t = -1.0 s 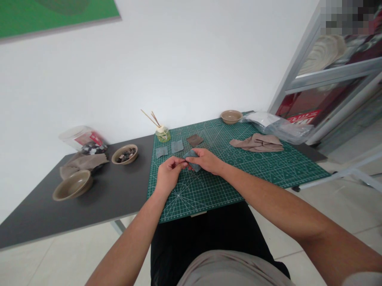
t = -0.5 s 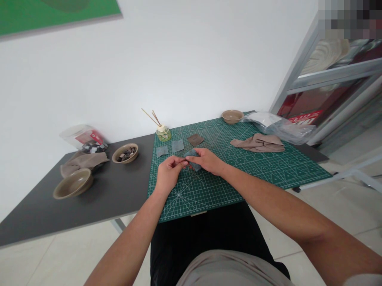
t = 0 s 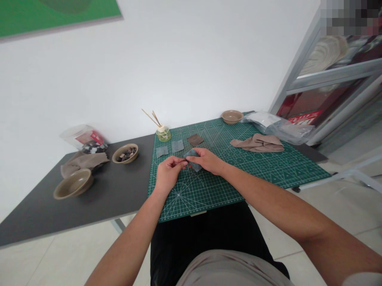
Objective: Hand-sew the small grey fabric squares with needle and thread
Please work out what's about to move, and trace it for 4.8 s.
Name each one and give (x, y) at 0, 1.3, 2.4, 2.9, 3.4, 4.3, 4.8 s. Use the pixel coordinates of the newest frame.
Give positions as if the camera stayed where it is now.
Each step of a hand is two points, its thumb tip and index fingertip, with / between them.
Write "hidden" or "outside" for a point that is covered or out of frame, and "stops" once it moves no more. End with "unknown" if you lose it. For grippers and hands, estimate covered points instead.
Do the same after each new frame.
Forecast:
grey fabric square: (193, 160) (194, 157) (194, 160) (193, 160) (194, 160) (195, 151) (192, 161)
small thin dark sewing tool: (183, 161) (181, 159) (184, 160) (185, 161) (184, 161) (179, 152) (179, 153)
left hand: (186, 162)/(184, 162) (186, 163)/(183, 156) (187, 164)/(184, 166) (187, 164)/(183, 165) (187, 163)/(184, 165) (181, 158)/(178, 153) (182, 159)/(177, 155)
right hand: (185, 159)/(188, 161) (188, 154)/(190, 155) (186, 158)/(188, 160) (187, 158)/(189, 159) (187, 158)/(188, 159) (192, 151)/(188, 151) (186, 167)/(181, 155)

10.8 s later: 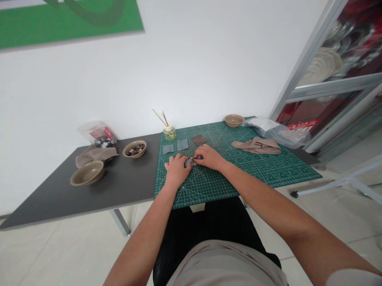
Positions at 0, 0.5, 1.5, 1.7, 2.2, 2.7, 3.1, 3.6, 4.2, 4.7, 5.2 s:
grey fabric square: (191, 160) (191, 161) (191, 162) (191, 162) (191, 162) (191, 161) (193, 159) (192, 161) (198, 161) (209, 143) (207, 138)
small thin dark sewing tool: hidden hidden hidden hidden hidden hidden (188, 160) (178, 160) (178, 159) (180, 160) (181, 161)
left hand: (192, 163)/(189, 159) (192, 164)/(191, 159) (192, 163)/(191, 159) (192, 163)/(191, 159) (192, 164)/(191, 159) (192, 164)/(191, 157) (190, 162)/(191, 161) (184, 158)/(182, 158) stops
right hand: (194, 161)/(196, 161) (196, 159)/(198, 160) (195, 162)/(197, 162) (196, 159)/(198, 159) (196, 159)/(198, 159) (195, 161)/(196, 160) (192, 160)/(192, 156) (191, 165)/(191, 158) (197, 165)/(202, 157) (210, 144)/(210, 144) (206, 138)/(208, 137)

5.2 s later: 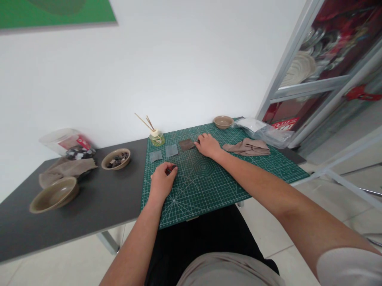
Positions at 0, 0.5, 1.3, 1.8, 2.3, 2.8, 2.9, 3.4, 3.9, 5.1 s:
brown fabric square: (187, 145) (180, 148) (188, 155) (190, 150) (181, 177) (175, 167) stops
right hand: (196, 142)/(199, 141) (182, 146)/(182, 141) (188, 163)/(188, 154) (192, 151)/(191, 151) (178, 180)/(172, 170) (182, 173)/(171, 165) stops

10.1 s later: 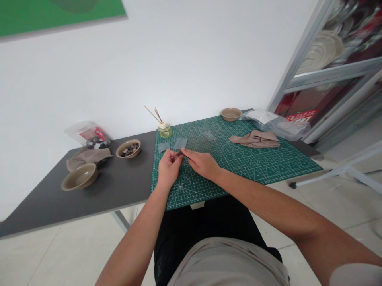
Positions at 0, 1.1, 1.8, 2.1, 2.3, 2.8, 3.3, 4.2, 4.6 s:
brown fabric square: (183, 153) (184, 153) (193, 150) (193, 152) (192, 153) (190, 154) (192, 155) stops
left hand: (182, 156)/(178, 157) (182, 155)/(177, 157) (183, 154)/(181, 153) (183, 156)/(180, 154) (184, 157)/(182, 156) (186, 158)/(181, 152) (185, 157)/(184, 153) (184, 160)/(185, 154) (184, 160)/(186, 156)
right hand: (189, 160)/(178, 150) (190, 159)/(180, 149) (193, 151)/(186, 146) (191, 153)/(183, 148) (192, 154)/(182, 149) (191, 156)/(181, 153) (188, 156)/(182, 153) (187, 158)/(185, 156) (187, 157)/(184, 155)

